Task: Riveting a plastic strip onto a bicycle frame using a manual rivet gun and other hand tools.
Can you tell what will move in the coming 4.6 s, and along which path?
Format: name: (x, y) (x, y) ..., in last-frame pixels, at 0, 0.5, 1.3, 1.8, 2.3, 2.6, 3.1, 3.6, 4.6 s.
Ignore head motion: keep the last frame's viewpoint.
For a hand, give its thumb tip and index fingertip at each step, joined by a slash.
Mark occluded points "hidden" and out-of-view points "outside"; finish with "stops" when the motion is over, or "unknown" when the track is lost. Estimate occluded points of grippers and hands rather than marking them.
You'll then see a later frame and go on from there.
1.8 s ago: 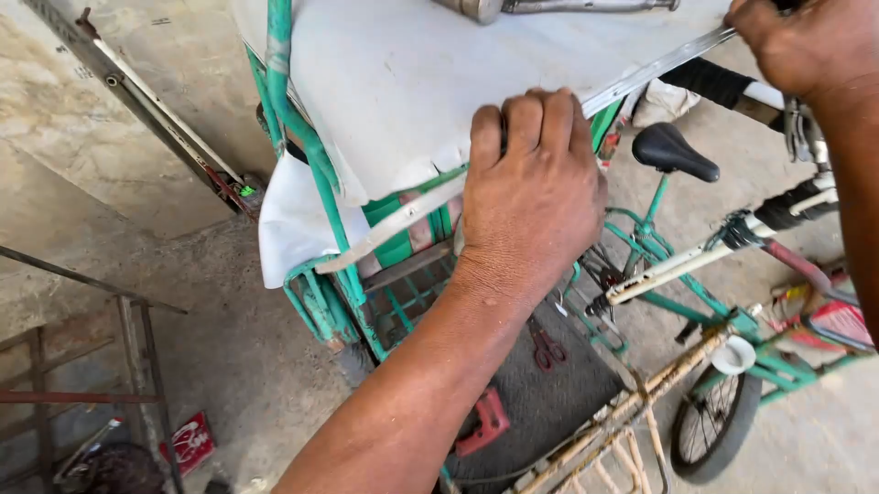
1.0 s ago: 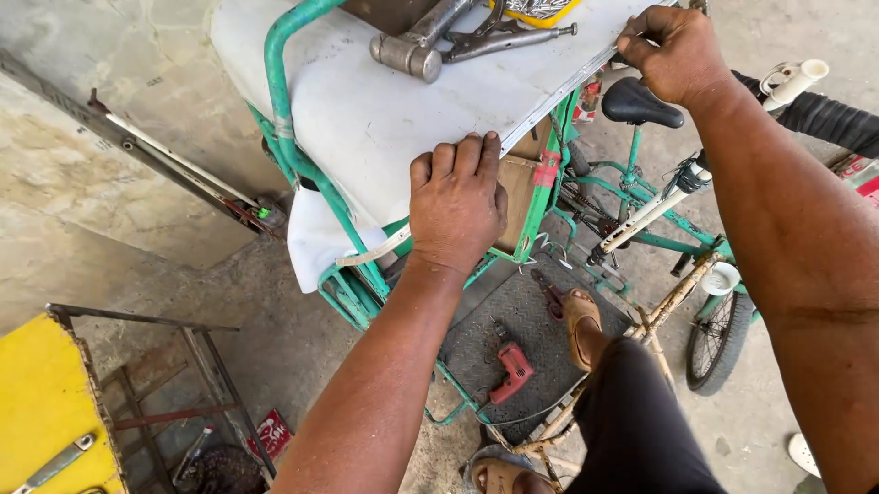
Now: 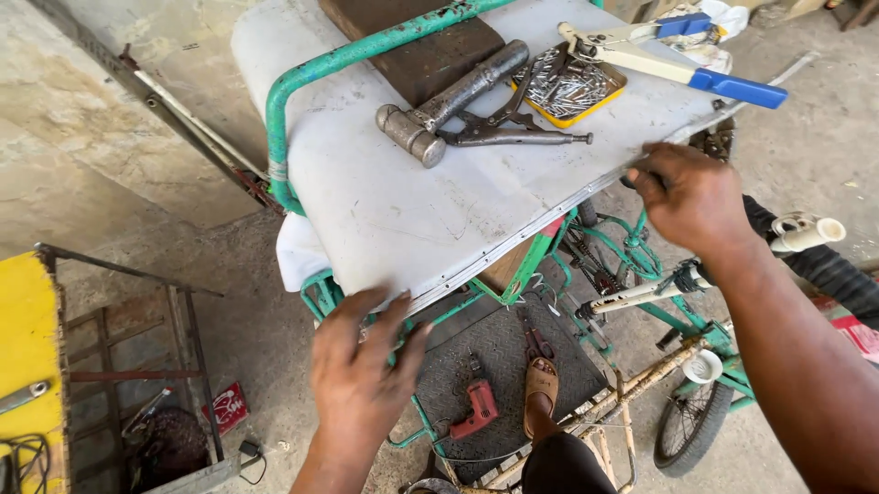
long white perforated strip: (566, 206) (571, 206) (558, 211) (549, 213) (553, 212) (552, 214) (560, 208) (564, 203) (591, 178)
left hand: (433, 325)/(409, 301) (393, 335)/(380, 329) (391, 310)/(372, 316) (474, 307)/(437, 276) (516, 237)/(534, 224) (511, 238)/(520, 216) (500, 254)/(522, 213) (512, 257)/(526, 219) (529, 241)/(527, 205)
right hand: (636, 171)/(638, 164) (595, 205)/(592, 196) (569, 203)/(570, 205) (564, 205)/(561, 203) (578, 205)/(559, 204) (572, 206)/(570, 200) (600, 126)/(605, 122) (566, 101)/(579, 84) (655, 88)/(647, 83)

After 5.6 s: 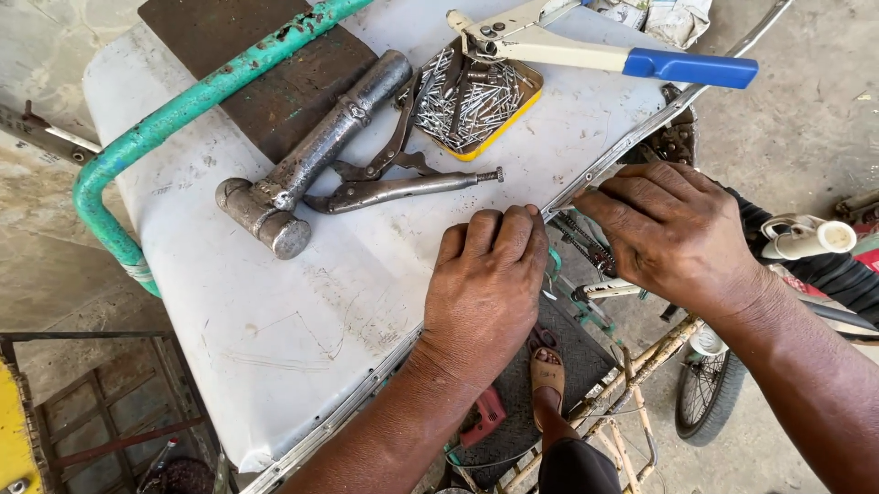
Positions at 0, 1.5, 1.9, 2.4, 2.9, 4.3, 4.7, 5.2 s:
left hand: (532, 248)/(532, 206) (535, 256)/(540, 230) (535, 258)/(536, 222) (553, 259)/(541, 211) (539, 266)/(540, 210) (539, 265)/(537, 210) (538, 264)/(535, 210) (544, 262)/(539, 216)
right hand: (612, 201)/(575, 195) (578, 218)/(588, 240) (590, 236)/(587, 239) (565, 225)/(578, 235) (530, 92)/(531, 85) (492, 117)/(481, 113) (501, 92)/(494, 88) (638, 166)/(648, 116)

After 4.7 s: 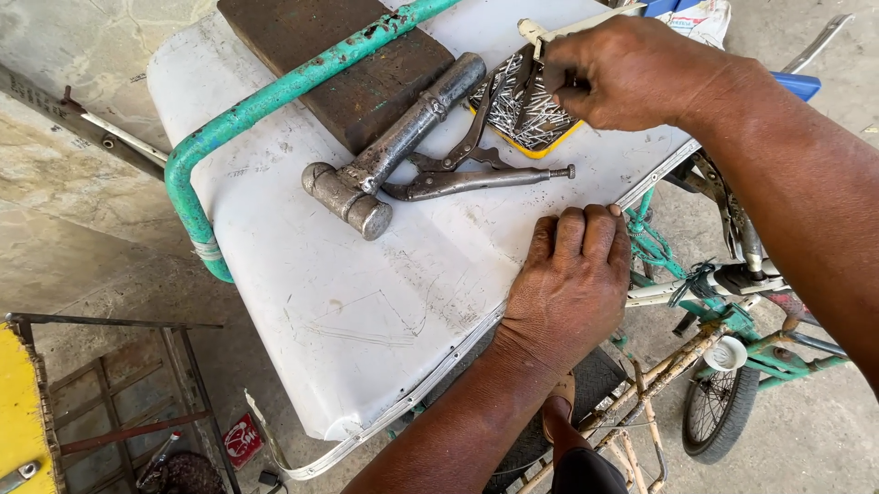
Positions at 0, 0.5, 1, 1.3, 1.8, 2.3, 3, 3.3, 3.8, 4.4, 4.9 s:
silver blind rivet: hidden (712, 157) (666, 191) (635, 202) (627, 208) (675, 224) hidden hidden hidden hidden hidden
left hand: (612, 254)/(611, 204) (619, 252)/(614, 209) (622, 253)/(616, 209) (622, 255)/(618, 208) (622, 257)/(617, 215) (620, 259)/(615, 219) (614, 258)/(610, 219) stops
right hand: (572, 95)/(564, 92) (711, 167)/(724, 122) (683, 194)/(682, 191) (652, 201)/(655, 197) (643, 204)/(643, 206) (696, 227)/(694, 220) (558, 96)/(529, 81) (504, 128)/(518, 125) (519, 122)/(517, 125) (519, 108)/(510, 109) (520, 113)/(524, 106)

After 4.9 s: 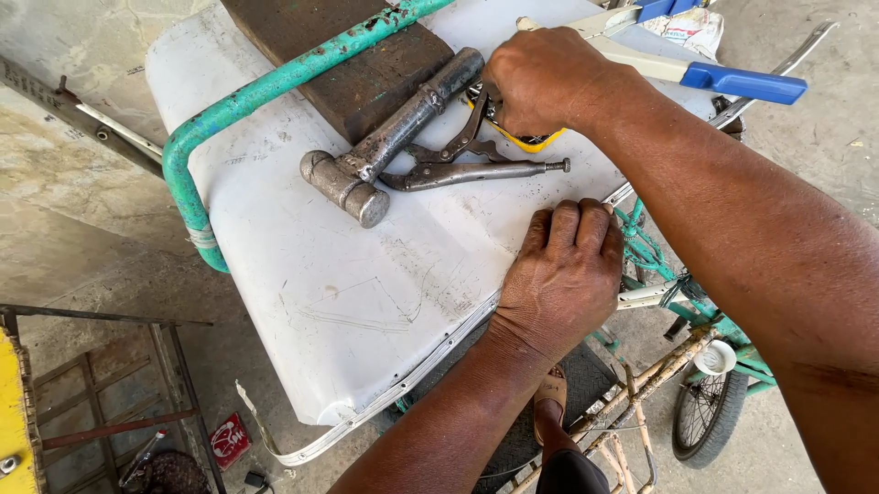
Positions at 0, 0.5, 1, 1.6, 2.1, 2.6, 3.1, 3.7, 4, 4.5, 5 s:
long white perforated strip: (615, 199) (618, 197) (617, 198) (615, 197) (622, 200) (619, 196) (615, 194) (612, 197) (604, 212) (624, 197) (638, 186)
silver blind rivet: hidden hidden hidden (534, 59) (720, 166) (620, 198) (613, 205) hidden hidden hidden hidden
left hand: (605, 248)/(604, 217) (606, 248)/(604, 217) (606, 247)/(604, 216) (607, 248)/(602, 215) (613, 249)/(608, 213) (613, 255)/(606, 212) (609, 253)/(604, 213) (617, 268)/(605, 214) (595, 236)/(585, 202) (595, 236)/(597, 224) (614, 222)/(618, 208)
right hand: (519, 108)/(523, 102) (519, 112)/(522, 113) (515, 114)/(522, 102) (564, 56)/(561, 47) (697, 183)/(735, 141) (626, 194)/(633, 184) (627, 203)/(614, 198) (630, 206)/(618, 200) (625, 201)/(621, 201) (658, 209)/(634, 216) (649, 197)/(643, 196)

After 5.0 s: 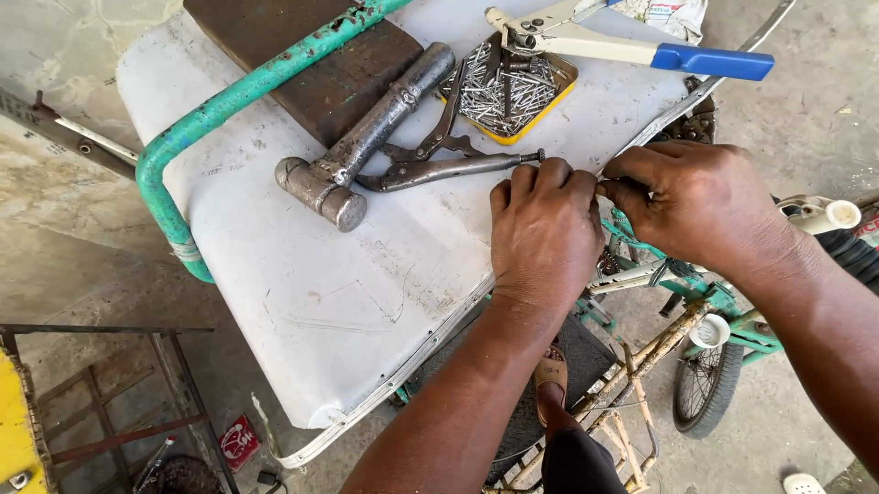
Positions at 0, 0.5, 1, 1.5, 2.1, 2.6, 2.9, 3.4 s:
long white perforated strip: (604, 169) (605, 163) (601, 159) (589, 174) (578, 274) stops
left hand: (584, 206)/(587, 192) (585, 197)/(583, 190) (581, 192)/(588, 189) (577, 201)/(573, 191) (603, 203)/(598, 193) (605, 197)/(606, 192) (590, 199)/(606, 189) (597, 201)/(600, 198)
right hand: (617, 180)/(611, 178) (616, 197)/(625, 203) (619, 188)/(630, 206) (657, 160)/(648, 176) (639, 193)/(628, 195) (640, 197)/(630, 198) (645, 190)/(637, 206) (633, 193)/(627, 196)

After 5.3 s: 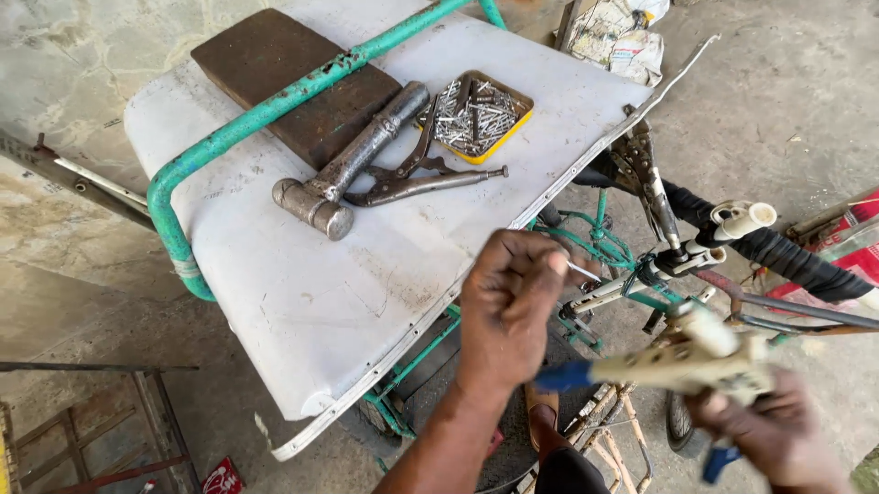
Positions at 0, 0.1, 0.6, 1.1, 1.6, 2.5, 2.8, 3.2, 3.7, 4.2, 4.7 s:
cream rivet gun with blue handles: (673, 370) (650, 399) (637, 431) (619, 436) (622, 481) (632, 455) (654, 326) (656, 299) (644, 333) (640, 355) (628, 399)
silver blind rivet: (582, 272) (598, 311) (612, 369) (607, 386) (597, 406) (558, 374) (572, 261) (583, 254) (586, 275) (578, 298) (584, 357)
left hand: (558, 257)/(557, 261) (574, 294)/(572, 290) (587, 354)/(583, 344) (597, 375)/(587, 376) (577, 402)/(578, 393) (552, 388)/(557, 372) (569, 276)/(568, 263) (607, 276)/(578, 242) (591, 298)/(581, 269) (568, 319)/(562, 282) (588, 362)/(578, 315)
right hand: (713, 401)/(690, 369) (680, 424)/(646, 369) (660, 457)/(623, 372) (642, 454)/(613, 370) (657, 459)/(603, 388) (625, 448)/(610, 401) (632, 317)/(623, 314) (639, 299)/(624, 293) (653, 343)/(617, 319) (647, 379)/(626, 347) (669, 424)/(626, 361)

